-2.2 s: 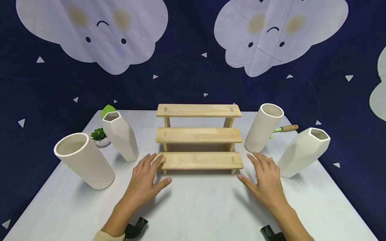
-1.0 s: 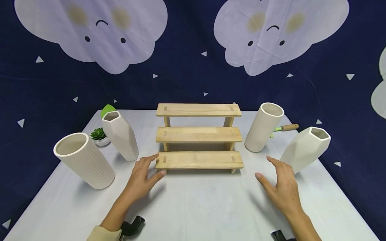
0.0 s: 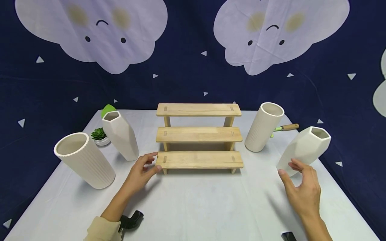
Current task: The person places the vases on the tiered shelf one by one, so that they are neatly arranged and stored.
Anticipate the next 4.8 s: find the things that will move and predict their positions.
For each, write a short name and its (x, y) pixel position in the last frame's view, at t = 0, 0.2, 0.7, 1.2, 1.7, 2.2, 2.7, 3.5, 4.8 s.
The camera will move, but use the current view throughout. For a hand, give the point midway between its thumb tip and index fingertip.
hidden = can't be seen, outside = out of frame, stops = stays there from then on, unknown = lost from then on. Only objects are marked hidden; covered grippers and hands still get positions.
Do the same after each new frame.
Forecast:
left hand: (159, 160) (160, 159) (161, 158) (162, 158) (163, 158) (164, 158) (167, 158) stops
right hand: (288, 165) (292, 166) (302, 166) (310, 164) (308, 160) (306, 157) (304, 156) (302, 155) (299, 155)

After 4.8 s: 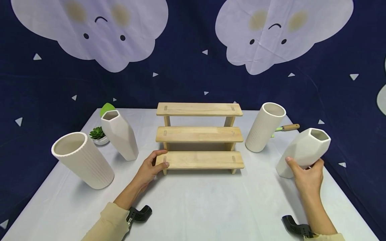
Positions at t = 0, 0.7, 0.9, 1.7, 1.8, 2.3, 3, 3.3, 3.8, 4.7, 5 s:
white faceted vase: (303, 152) (292, 149) (289, 148) (274, 143) (272, 142) (260, 141) (243, 138) (239, 138) (233, 136) (225, 136) (224, 136)
right hand: (300, 156) (288, 154) (284, 153) (268, 147) (266, 147) (255, 146) (240, 143) (236, 142) (231, 140) (224, 141) (222, 140)

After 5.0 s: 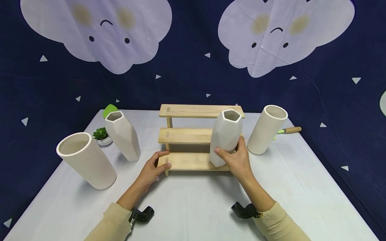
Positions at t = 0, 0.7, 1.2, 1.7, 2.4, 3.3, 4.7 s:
right hand: (224, 142) (222, 143) (222, 143) (225, 143) (233, 145) (243, 152) (241, 158)

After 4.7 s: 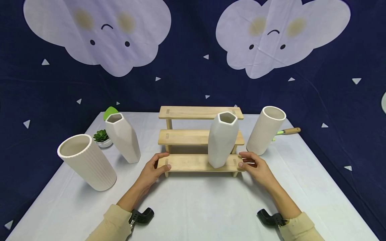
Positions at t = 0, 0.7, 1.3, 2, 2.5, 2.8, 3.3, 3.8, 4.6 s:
left hand: (170, 160) (170, 160) (170, 160) (169, 160) (164, 162) (161, 164) (156, 164) (148, 164) (130, 163)

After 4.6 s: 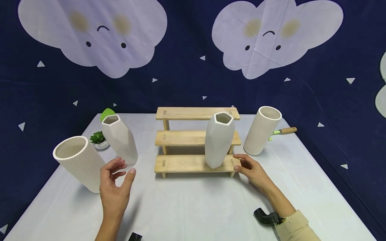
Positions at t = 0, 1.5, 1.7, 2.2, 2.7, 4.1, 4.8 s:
left hand: (126, 165) (70, 168) (70, 167) (76, 165) (80, 163) (86, 161) (86, 161)

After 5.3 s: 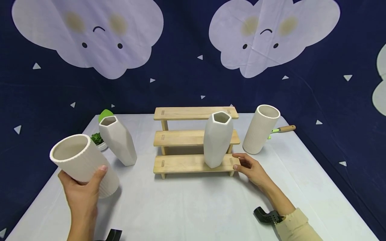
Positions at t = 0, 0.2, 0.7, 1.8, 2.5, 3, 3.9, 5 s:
white ribbed cylindrical vase: (84, 165) (89, 164) (110, 161) (152, 150) (169, 145) (173, 142) (178, 142) (179, 141)
left hand: (90, 164) (95, 163) (115, 160) (156, 149) (171, 144) (176, 141) (181, 140) (180, 140)

